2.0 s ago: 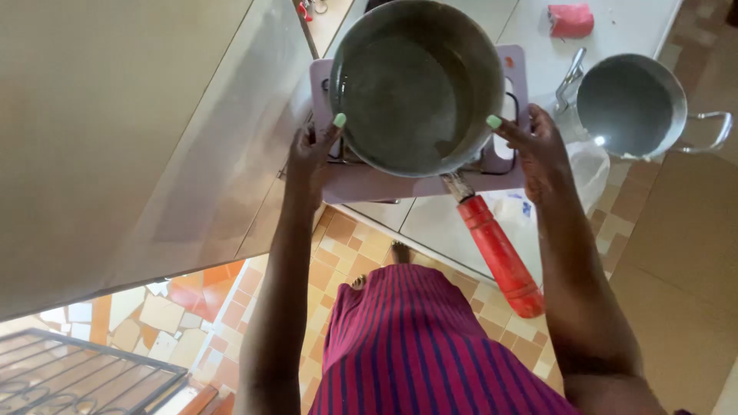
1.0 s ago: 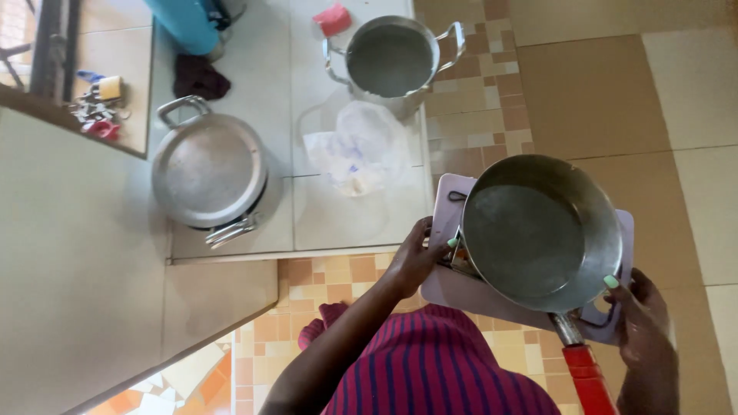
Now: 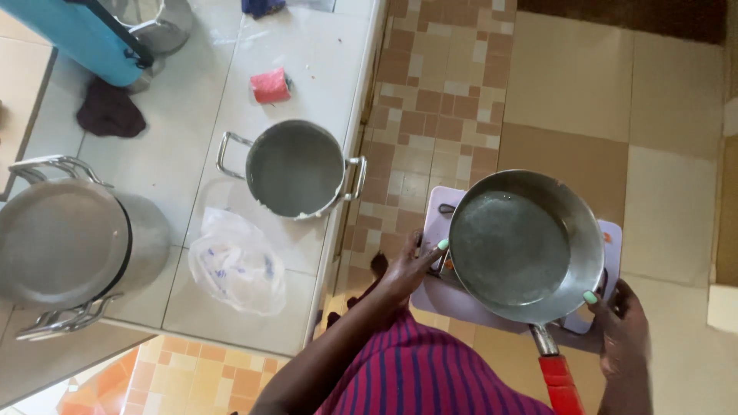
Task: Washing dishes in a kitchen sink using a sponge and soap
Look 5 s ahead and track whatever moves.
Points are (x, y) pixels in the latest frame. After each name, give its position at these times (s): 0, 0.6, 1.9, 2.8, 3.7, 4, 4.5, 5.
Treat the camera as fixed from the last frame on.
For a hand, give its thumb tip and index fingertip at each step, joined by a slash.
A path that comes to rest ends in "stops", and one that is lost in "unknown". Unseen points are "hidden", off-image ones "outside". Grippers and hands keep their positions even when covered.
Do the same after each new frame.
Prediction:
saucepan with red handle: (526, 247) (441, 90) (306, 36) (258, 0) stops
lilac cutting board: (514, 270) (442, 116) (324, 55) (279, 28) stops
flat metal grater: (446, 263) (385, 144) (294, 91) (252, 55) stops
round flat metal lid: (60, 243) (60, 243) (60, 243) (60, 243) (72, 245) (64, 248) outside (207, 128)
left hand: (443, 242)/(433, 229) (381, 110)/(376, 112) (213, 61)/(211, 76) (141, 265)/(155, 258) (138, 277)/(142, 273) (113, 286)/(120, 284) (45, 324)/(54, 327) (202, 203)/(207, 206)
right hand: (589, 294)/(602, 276) (506, 95)/(502, 79) (350, 15)/outside (357, 182)/(354, 164) (358, 177)/(356, 161) (355, 178)/(353, 162) (328, 177)/(315, 157) (338, 132)/(328, 137)

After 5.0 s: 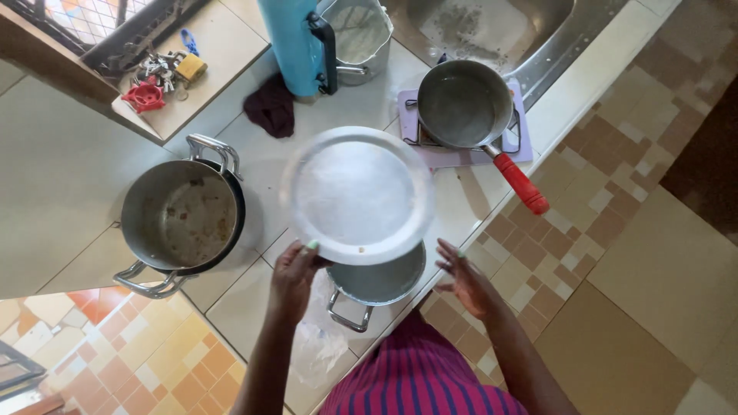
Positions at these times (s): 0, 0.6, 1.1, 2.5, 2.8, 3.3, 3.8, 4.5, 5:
round flat metal lid: (359, 195) (480, 134) (471, 113) (460, 117) stops
left hand: (312, 248)/(314, 253) (325, 241)/(342, 234) (210, 303)/(224, 287) (195, 310)/(205, 298) (135, 326)/(139, 319) (133, 273)/(134, 281) (156, 260)/(159, 262) (161, 288)/(148, 271) (163, 283)/(155, 265)
right hand: (462, 251)/(443, 237) (519, 171)/(516, 163) (495, 141)/(499, 140) (501, 174)/(487, 180) (508, 195)/(492, 202) (514, 258)/(500, 262) (510, 314)/(501, 318) stops

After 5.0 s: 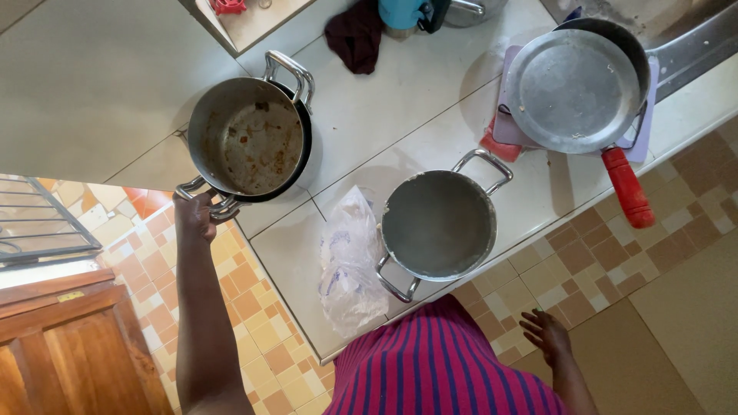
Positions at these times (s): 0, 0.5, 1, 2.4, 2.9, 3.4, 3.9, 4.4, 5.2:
saucepan with red handle: (590, 76) (590, 76) (590, 76) (590, 76) (590, 76) (590, 76) (570, 71) (526, 76) (538, 73)
round flat metal lid: (573, 91) (573, 91) (573, 91) (573, 91) (573, 91) (573, 91) (557, 73) (516, 75) (512, 84)
nested steel pots with food residue: (250, 138) (250, 138) (272, 134) (402, 89) stops
left hand: (214, 201)/(209, 181) (212, 179)/(211, 177) (238, 194)/(231, 180) (332, 268)/(294, 216) (559, 239)/(551, 224) (541, 162)/(554, 171) (530, 147)/(534, 163) (504, 160)/(506, 170) (470, 140)/(467, 139)
right hand: (543, 313)/(530, 312) (541, 314)/(531, 311) (542, 311)/(533, 313) (528, 390)/(519, 391) (686, 361)/(673, 357) (697, 306)/(683, 305) (734, 245)/(720, 246) outside (673, 45)/(658, 45)

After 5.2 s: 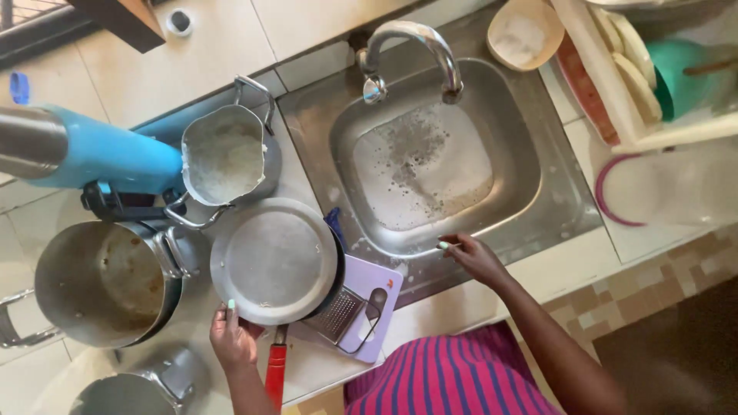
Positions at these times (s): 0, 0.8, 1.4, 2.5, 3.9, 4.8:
saucepan with red handle: (285, 265) (285, 265) (287, 270) (288, 280) (280, 259) (282, 251)
round flat metal lid: (273, 261) (483, 177) (440, 156) (438, 147) stops
blue scouring sponge: (334, 222) (334, 222) (334, 222) (350, 233) (443, 192) (461, 177)
left hand: (231, 302)/(230, 298) (299, 310)/(290, 297) (271, 322)/(257, 327) (272, 334)/(283, 349) (267, 311)/(278, 327) (319, 229)/(310, 226)
right hand: (444, 247)/(441, 237) (498, 189)/(494, 189) (465, 178)/(469, 186) (367, 242)/(367, 231) (451, 197)/(465, 186) (467, 179)/(467, 167)

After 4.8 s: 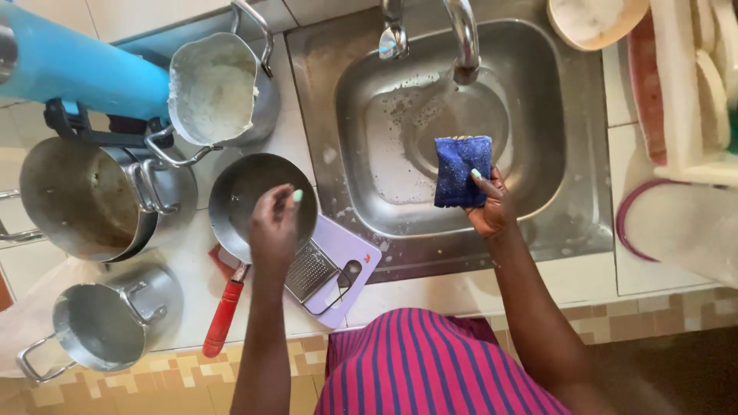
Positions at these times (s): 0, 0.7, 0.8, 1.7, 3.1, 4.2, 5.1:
round flat metal lid: (455, 121) (455, 121) (455, 121) (455, 121) (455, 121) (455, 121) (446, 138)
blue scouring sponge: (462, 172) (435, 129) (426, 130) (420, 122) (523, 112) (489, 104) (372, 193)
left hand: (296, 198)/(289, 191) (411, 43)/(400, 54) (409, 46)/(394, 62) (399, 47)/(380, 56) (372, 209)/(368, 198) (407, 176)/(406, 164) (365, 192)/(362, 192)
right hand: (473, 172)/(477, 159) (456, 127)/(454, 117) (446, 129)/(444, 118) (432, 115)/(432, 108) (534, 106)/(544, 92) (505, 110)/(503, 92) (469, 163)/(479, 181)

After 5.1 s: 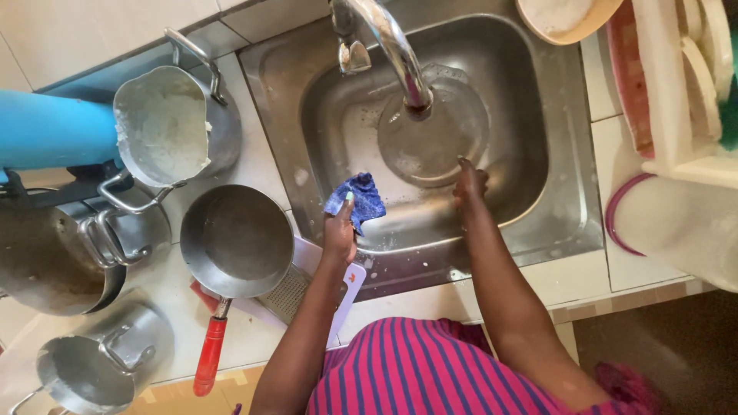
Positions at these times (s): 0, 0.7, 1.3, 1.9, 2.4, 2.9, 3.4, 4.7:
round flat metal lid: (432, 129) (435, 128) (388, 186) (391, 188) (388, 188) (381, 191) (384, 181) (380, 144)
blue scouring sponge: (356, 201) (344, 194) (378, 155) (424, 138) (396, 115) (397, 108) (432, 123) (411, 150)
left hand: (350, 199)/(348, 198) (338, 194)/(334, 191) (385, 145)/(376, 129) (435, 163)/(450, 133) (386, 104)/(382, 108) (402, 101)/(388, 111) (430, 118)/(415, 134) (417, 169)/(425, 144)
right hand: (457, 156)/(469, 172) (443, 158)/(454, 148) (412, 202)/(431, 207) (422, 202)/(421, 180) (422, 179)/(429, 171) (408, 187)/(412, 185) (425, 172)/(426, 171) (425, 168)/(429, 147)

